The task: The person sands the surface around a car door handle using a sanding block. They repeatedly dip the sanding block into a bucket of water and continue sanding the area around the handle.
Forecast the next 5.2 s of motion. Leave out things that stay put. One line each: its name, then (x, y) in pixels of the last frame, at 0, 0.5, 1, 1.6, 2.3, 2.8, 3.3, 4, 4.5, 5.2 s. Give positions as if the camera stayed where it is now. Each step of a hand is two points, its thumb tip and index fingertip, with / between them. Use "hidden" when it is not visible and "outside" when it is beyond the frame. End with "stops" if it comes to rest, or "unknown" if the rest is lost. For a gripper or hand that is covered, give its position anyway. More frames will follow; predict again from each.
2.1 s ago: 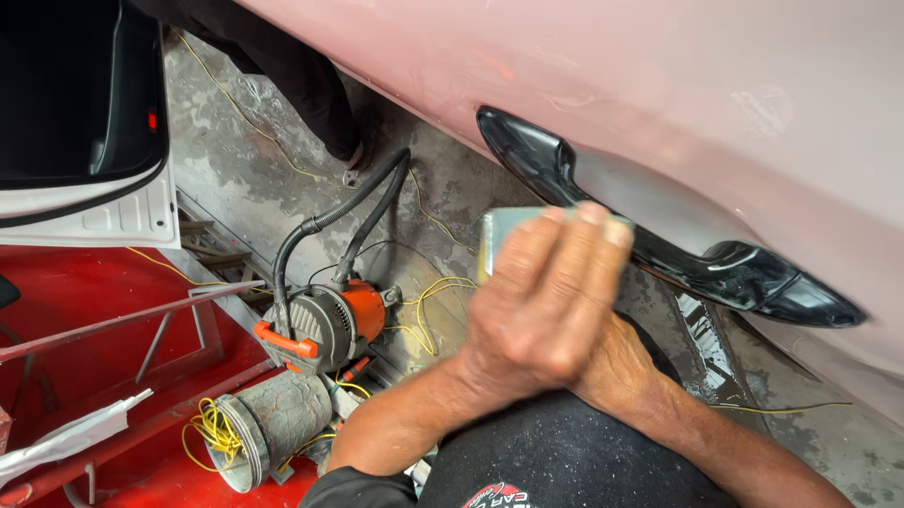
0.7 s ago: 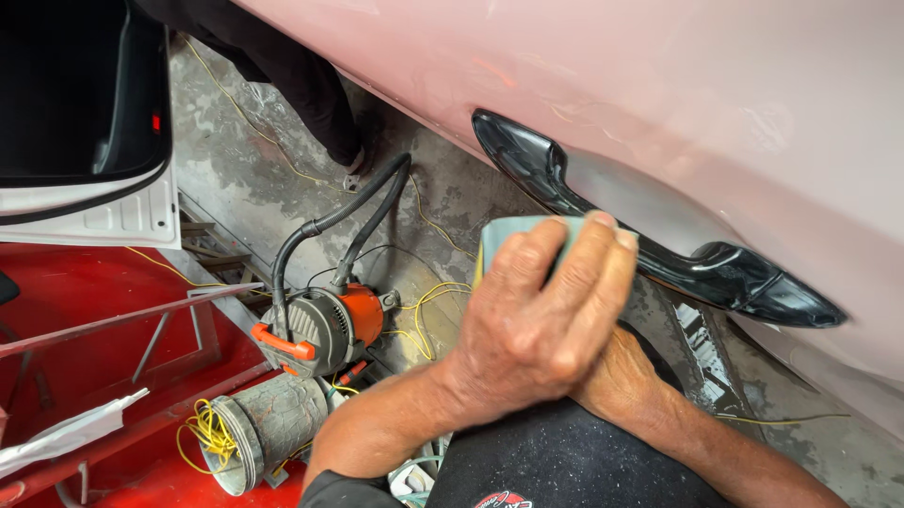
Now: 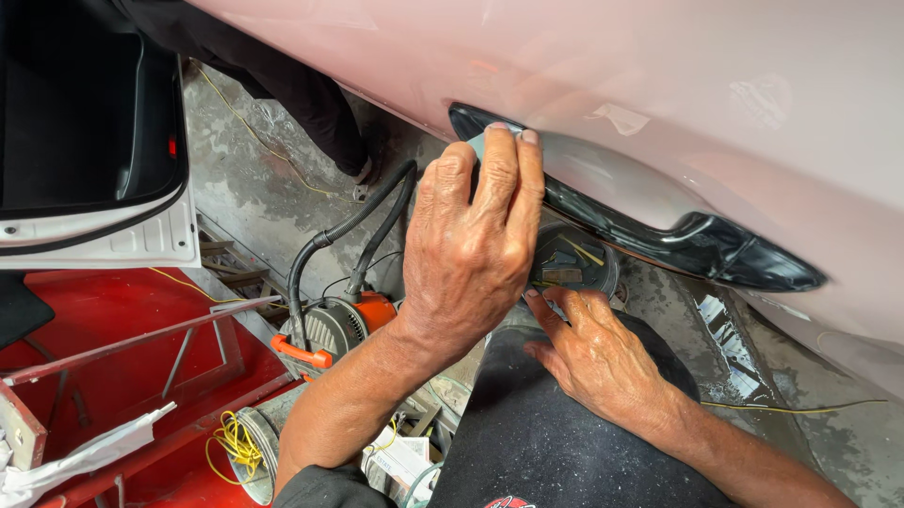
folded gray and yellow sandpaper sheet: (480, 147) (475, 160) (480, 137) hidden hidden (496, 142) (490, 137) (491, 218) (550, 240) (574, 232)
left hand: (518, 203)/(522, 135) (502, 208)/(511, 140) (494, 204)/(507, 134) (475, 177)/(491, 114) (499, 193)/(506, 131) (503, 192)/(499, 128) (497, 170)/(471, 115) (559, 244)/(566, 183) (626, 295)/(649, 236) (678, 309)/(706, 233)
right hand: (535, 356)/(536, 297) (538, 356)/(541, 296) (540, 353)/(536, 291) (531, 345)/(531, 286) (533, 352)/(530, 298) (545, 355)/(541, 303) (547, 357)/(551, 312) (561, 357)/(558, 321) (562, 300)/(578, 262) (564, 316)/(564, 287)

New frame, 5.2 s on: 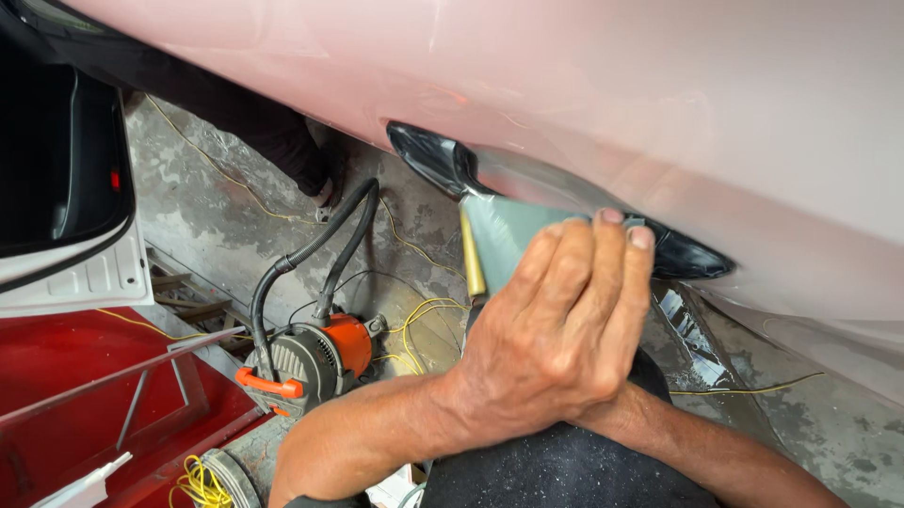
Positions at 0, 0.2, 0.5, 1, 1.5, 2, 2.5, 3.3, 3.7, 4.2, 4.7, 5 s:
folded gray and yellow sandpaper sheet: (508, 240) (508, 246) (515, 237) (534, 245) (555, 324) (636, 428) (773, 362) (552, 332) (458, 302) (534, 340) (759, 418) (767, 427)
left hand: (608, 305)/(623, 233) (615, 298)/(633, 235) (620, 298)/(644, 232) (641, 298)/(660, 236) (574, 387)/(606, 353) (606, 414)/(645, 401) (572, 267)/(580, 210) (510, 319)/(504, 298) (445, 364)/(436, 345) (513, 433)/(527, 413) (594, 327)/(661, 284) (516, 306)/(564, 274)
right hand: (523, 320)/(520, 292) (524, 317)/(540, 289) (528, 315)/(534, 288) (529, 325)/(532, 295) (564, 370)/(567, 306) (591, 412)/(584, 373) (692, 333)/(713, 332) (561, 349)/(570, 296) (505, 363)/(483, 327) (537, 423)/(549, 396) (695, 388)/(731, 381) (689, 343)/(707, 363)

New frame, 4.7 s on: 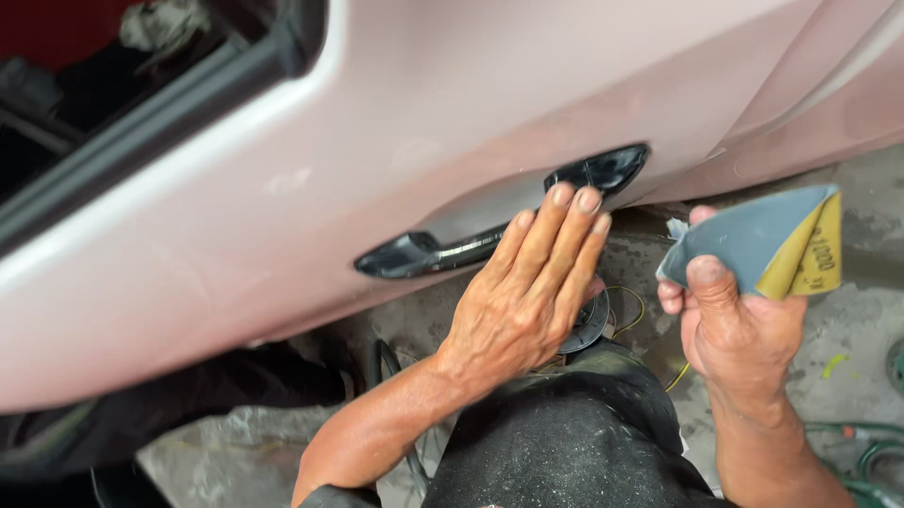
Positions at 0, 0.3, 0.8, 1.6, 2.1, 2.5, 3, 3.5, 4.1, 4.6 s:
folded gray and yellow sandpaper sheet: (763, 240) (759, 236) (732, 248) (802, 207) (800, 197) (804, 208) (630, 282) (605, 269) (634, 252) (615, 275)
left hand: (590, 282)/(596, 214) (524, 316)/(530, 264) (514, 328)/(529, 278) (536, 342)/(543, 290) (535, 345)/(544, 295) (536, 344)/(547, 296) (539, 343)/(546, 296) (525, 337)/(525, 295) (518, 337)/(516, 295) (514, 337)/(514, 294)
right hand: (704, 262)/(720, 235) (657, 234)/(683, 235) (638, 221)/(675, 220) (697, 181)/(722, 190) (695, 180)/(706, 191) (704, 176)/(732, 182) (626, 250)/(694, 226) (606, 244)/(683, 215) stops

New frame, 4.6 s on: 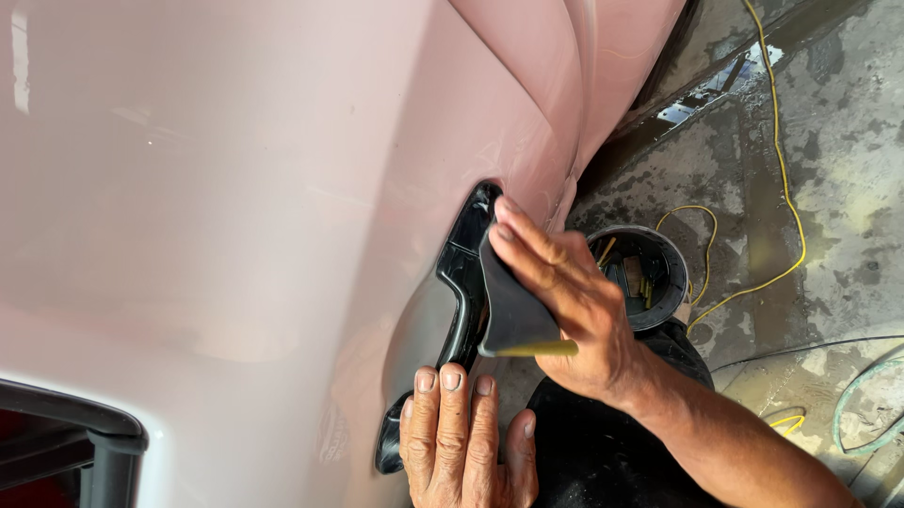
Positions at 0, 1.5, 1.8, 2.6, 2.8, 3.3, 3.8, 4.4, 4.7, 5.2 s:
folded gray and yellow sandpaper sheet: (514, 310) (483, 419) (480, 426) (590, 296) (631, 293) (599, 253) (594, 288) (545, 410) (598, 320) (577, 378)
left hand: (519, 410)/(480, 380) (464, 484)/(449, 466) (445, 498)/(433, 483) (469, 459)/(450, 437) (493, 441)/(465, 410) (482, 471)/(454, 446) (498, 493)/(475, 477) outside outside outside
right hand: (495, 288)/(500, 221) (482, 376)/(477, 313) (476, 375)/(473, 319) (553, 310)/(554, 255) (570, 293)/(585, 263) (519, 287)/(538, 273) (513, 307)/(550, 276) (473, 383)/(502, 377) (510, 330)/(533, 333) (500, 354)/(519, 359)

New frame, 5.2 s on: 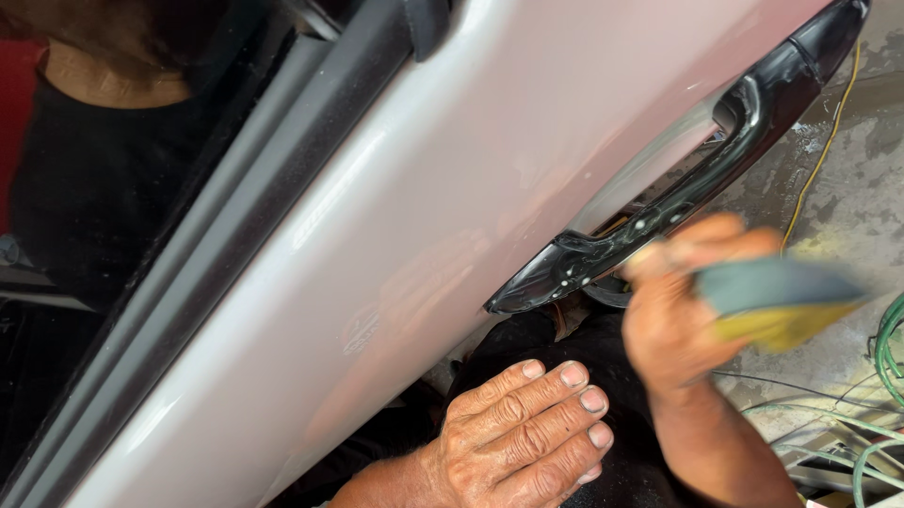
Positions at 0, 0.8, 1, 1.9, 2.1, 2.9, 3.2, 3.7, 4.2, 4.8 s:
folded gray and yellow sandpaper sheet: (770, 296) (816, 254) (680, 341) (652, 346) (650, 346) (709, 323) (644, 341) (632, 347) (713, 289) (725, 317)
left hand: (600, 449)/(599, 429) (615, 459)/(613, 437) (611, 452)/(610, 430) (601, 494)/(629, 483) (599, 493)/(625, 477) (584, 453)/(574, 434) (580, 453)/(570, 434) (595, 456)/(588, 438) (617, 453)/(617, 430) (608, 442)/(600, 419)
right hand: (663, 246)/(686, 259) (685, 220)/(705, 239) (605, 271)/(633, 278) (559, 287)/(599, 299) (566, 285)/(610, 293) (705, 237)/(697, 203) (662, 300)/(626, 254) (637, 295)/(597, 242) (733, 219)/(695, 177) (770, 262)/(690, 206)

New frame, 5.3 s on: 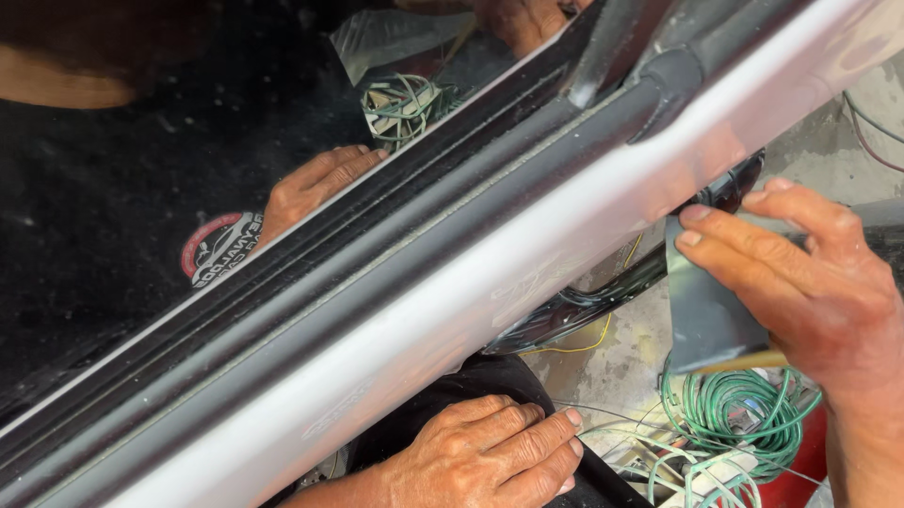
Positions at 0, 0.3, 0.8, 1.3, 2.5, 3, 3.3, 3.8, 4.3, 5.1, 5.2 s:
folded gray and yellow sandpaper sheet: (709, 310) (760, 298) (701, 300) (705, 275) (701, 291) (666, 329) (616, 318) (639, 323) (659, 285) (678, 253) (674, 267)
left hand: (571, 470)/(565, 448) (564, 469)/(555, 448) (572, 467)/(566, 446) (595, 421)/(606, 404) (580, 390)/(595, 380) (512, 399)/(513, 385) (489, 417)/(494, 395) (468, 417)/(476, 394) (466, 421)/(477, 395) (473, 420)/(483, 393) (475, 415)/(483, 391)
right hand: (726, 272)/(693, 234) (741, 263)/(745, 220) (685, 292)/(720, 221) (691, 271)/(757, 197) (657, 289)/(755, 227) (645, 303)/(697, 251) (578, 315)/(659, 263) (614, 293)/(680, 253) (643, 276)/(689, 228) (653, 253)/(719, 209) (650, 254)/(721, 206)

